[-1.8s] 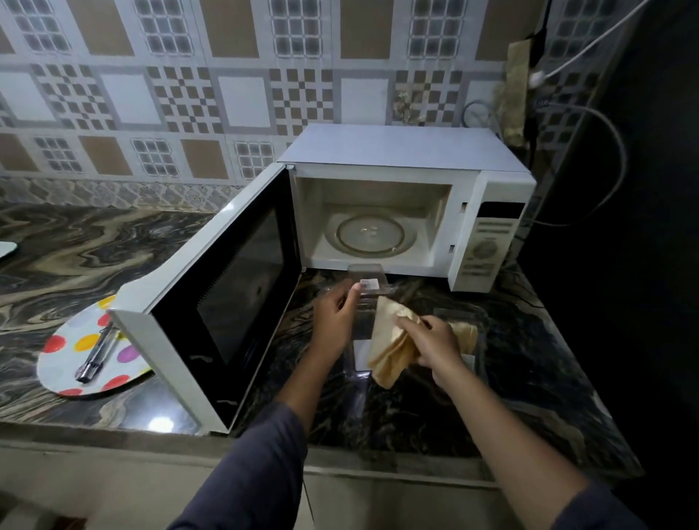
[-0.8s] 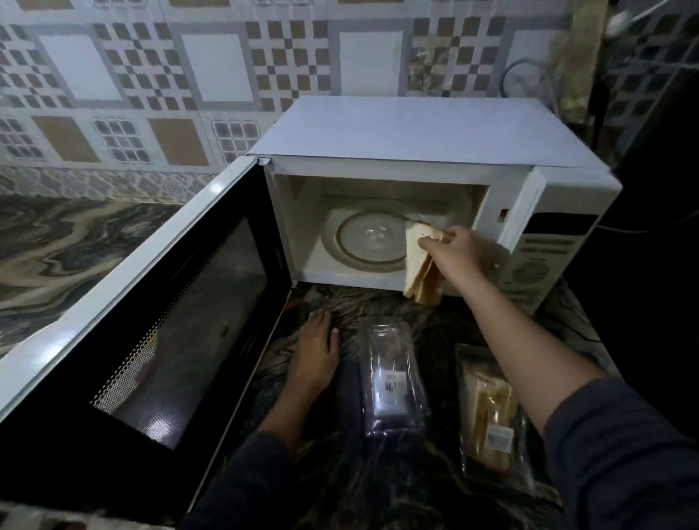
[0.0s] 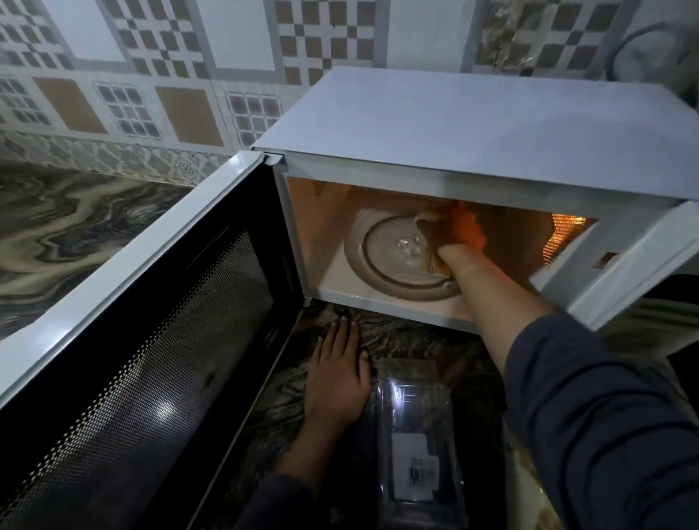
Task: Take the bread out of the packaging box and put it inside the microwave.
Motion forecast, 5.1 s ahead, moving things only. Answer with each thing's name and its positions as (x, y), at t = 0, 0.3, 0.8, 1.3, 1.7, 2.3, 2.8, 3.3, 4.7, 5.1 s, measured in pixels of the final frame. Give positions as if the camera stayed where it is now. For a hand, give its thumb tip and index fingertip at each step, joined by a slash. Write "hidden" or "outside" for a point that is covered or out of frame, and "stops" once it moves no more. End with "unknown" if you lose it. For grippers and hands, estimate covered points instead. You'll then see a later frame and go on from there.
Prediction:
triangular sandwich: (532, 497) (532, 497) (532, 497) (532, 497) (532, 497) (532, 497) (532, 497) (532, 497) outside outside
clear plastic sandwich box: (530, 492) (530, 492) (530, 492) (542, 514) (541, 510) (546, 525) outside outside (560, 499) outside
left hand: (364, 353)/(353, 323) (362, 356)/(352, 323) (353, 529)/(348, 484) outside outside outside outside outside outside outside
right hand: (425, 218)/(450, 209) (429, 259)/(452, 249) outside outside outside outside outside outside outside outside

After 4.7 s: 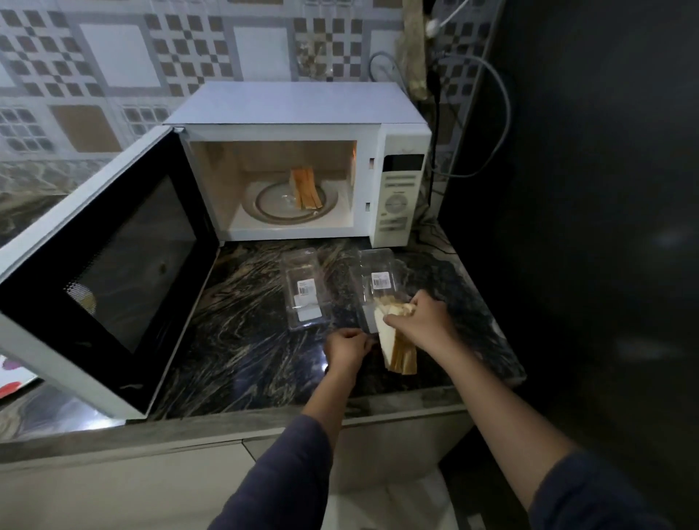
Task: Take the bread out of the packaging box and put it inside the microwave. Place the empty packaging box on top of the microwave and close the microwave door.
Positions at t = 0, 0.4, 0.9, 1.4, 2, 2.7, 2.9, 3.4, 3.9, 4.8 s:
triangular sandwich: (396, 338) (446, 361) (365, 274) (293, 200) (287, 216) (280, 193) stops
clear plastic sandwich box: (305, 288) (305, 288) (305, 288) (305, 288) (305, 288) (305, 288) (305, 288) (305, 288) (301, 288) (293, 314)
left hand: (365, 339)/(367, 334) (350, 354)/(353, 350) (279, 361)/(272, 339) (262, 285)/(251, 270) (262, 260)/(253, 251) (263, 263)/(254, 254) (264, 268)/(256, 261) (262, 261)/(253, 252) (270, 285)/(278, 288) (277, 351)/(274, 349)
right hand: (384, 316)/(407, 307) (438, 340)/(463, 339) (354, 252)/(385, 242) (276, 181)/(300, 173) (274, 184)/(289, 186) (273, 191)/(278, 173) (274, 186)/(281, 167) (281, 188)/(290, 170) (311, 290)/(318, 270) (308, 350)/(312, 350)

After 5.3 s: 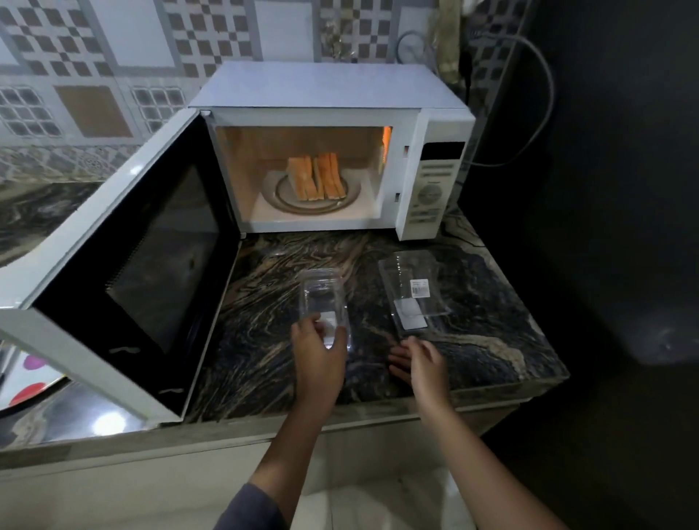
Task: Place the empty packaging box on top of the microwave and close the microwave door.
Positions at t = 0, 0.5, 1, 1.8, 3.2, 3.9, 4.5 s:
clear plastic sandwich box: (323, 308) (328, 313) (328, 313) (328, 313) (316, 102) (322, 63) (317, 64)
clear plastic sandwich box: (414, 291) (414, 291) (416, 303) (416, 305) (405, 105) (379, 64) (378, 65)
left hand: (340, 321)/(327, 315) (401, 300)/(411, 327) (407, 335)/(409, 338) (389, 314)/(371, 298) (345, 106)/(302, 105) (343, 59)/(303, 64) (311, 45)/(264, 32)
right hand: (408, 339)/(399, 343) (446, 301)/(437, 321) (442, 333)/(442, 333) (444, 314)/(449, 307) (386, 126)/(436, 89) (362, 55)/(402, 34) (386, 44)/(417, 10)

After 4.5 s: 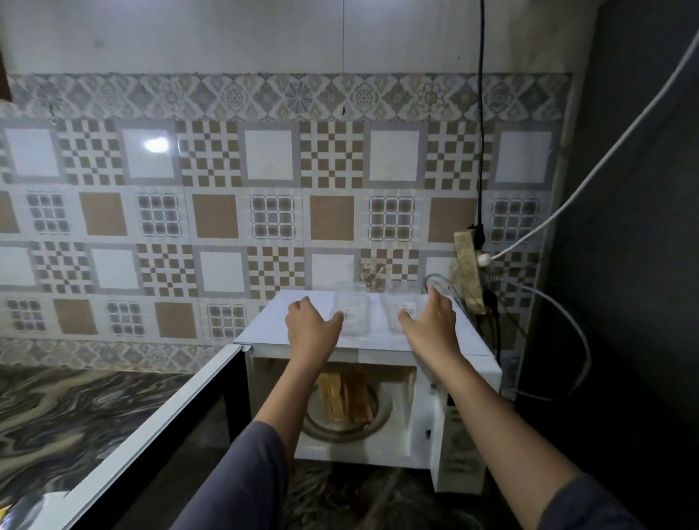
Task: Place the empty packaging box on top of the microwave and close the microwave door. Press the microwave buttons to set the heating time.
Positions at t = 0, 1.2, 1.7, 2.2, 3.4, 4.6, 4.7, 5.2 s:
white microwave door with dark window: (153, 454) (254, 487) (312, 449) (319, 418) (326, 414) (339, 411) stops
left hand: (339, 308)/(304, 296) outside outside (429, 447)/(427, 444) (427, 430)/(425, 450) stops
right hand: (403, 309)/(431, 282) outside (393, 496)/(392, 448) (440, 406)/(431, 375) (434, 380)/(453, 357) (454, 460)/(480, 429) stops

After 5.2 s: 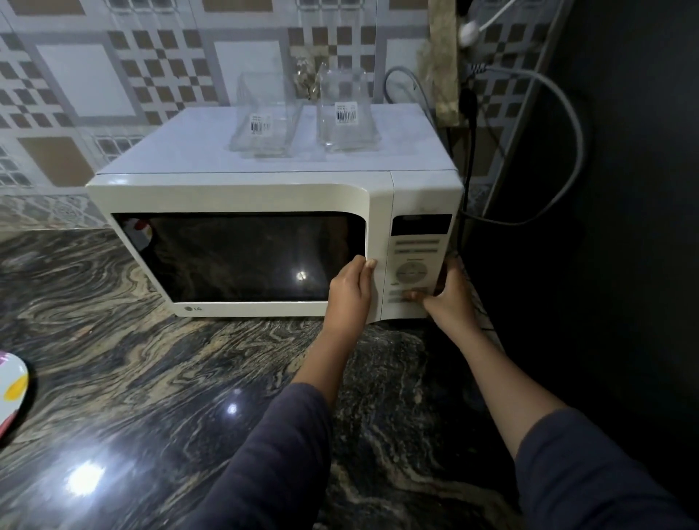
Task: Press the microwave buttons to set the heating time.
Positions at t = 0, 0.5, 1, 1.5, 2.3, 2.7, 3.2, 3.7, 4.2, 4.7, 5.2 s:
left hand: (371, 261)/(368, 282) (370, 261)/(366, 282) (350, 320)/(347, 313) (350, 349)/(336, 321) (351, 351)/(337, 320) (349, 347)/(336, 319) (350, 350)/(336, 321) (350, 349)/(337, 321) (349, 347)/(337, 319) (350, 347)/(337, 319) (349, 335)/(343, 321)
right hand: (403, 292)/(430, 257) (408, 274)/(430, 257) (413, 327)/(429, 310) (408, 348)/(425, 324) (409, 349)/(424, 323) (408, 350)/(424, 324) (408, 349)/(424, 324) (411, 315)/(440, 291) (404, 302)/(427, 281) (406, 300)/(427, 282) (429, 246)/(456, 225)

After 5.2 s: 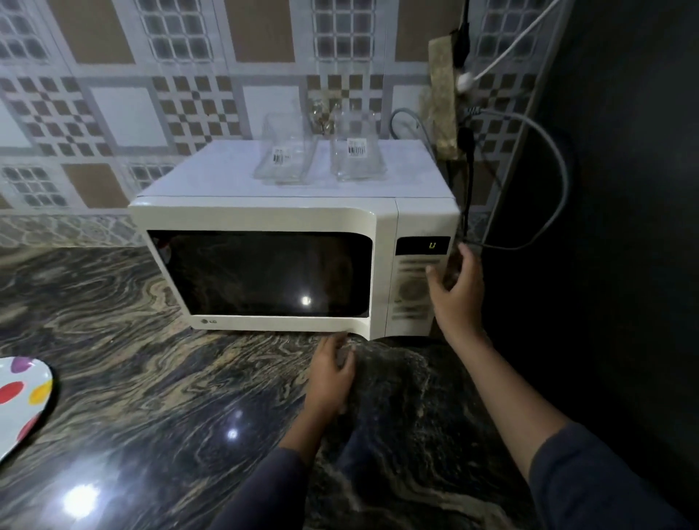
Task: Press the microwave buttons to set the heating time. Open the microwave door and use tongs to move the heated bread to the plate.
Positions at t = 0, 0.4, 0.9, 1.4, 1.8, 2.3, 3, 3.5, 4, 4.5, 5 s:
white microwave door with dark window: (268, 269) (268, 269) (269, 271) (268, 272) (266, 272) (263, 304) (115, 412) outside outside (133, 349) (133, 349)
white polka-dot plate: (17, 399) (17, 399) (17, 399) (17, 399) (17, 399) (17, 399) (17, 399) (17, 399) (17, 399) (17, 399) outside
left hand: (355, 348)/(349, 335) (375, 273)/(378, 277) (375, 265)/(379, 281) (372, 269)/(379, 283) (371, 271)/(377, 286) (352, 326)/(356, 347) (158, 517)/(177, 483) outside outside outside outside
right hand: (430, 265)/(455, 246) (416, 229)/(412, 203) (422, 228)/(414, 208) (426, 230)/(414, 207) (427, 231)/(413, 206) (417, 227)/(414, 206) (94, 462)/(102, 416) outside outside outside (35, 422)/(45, 418)

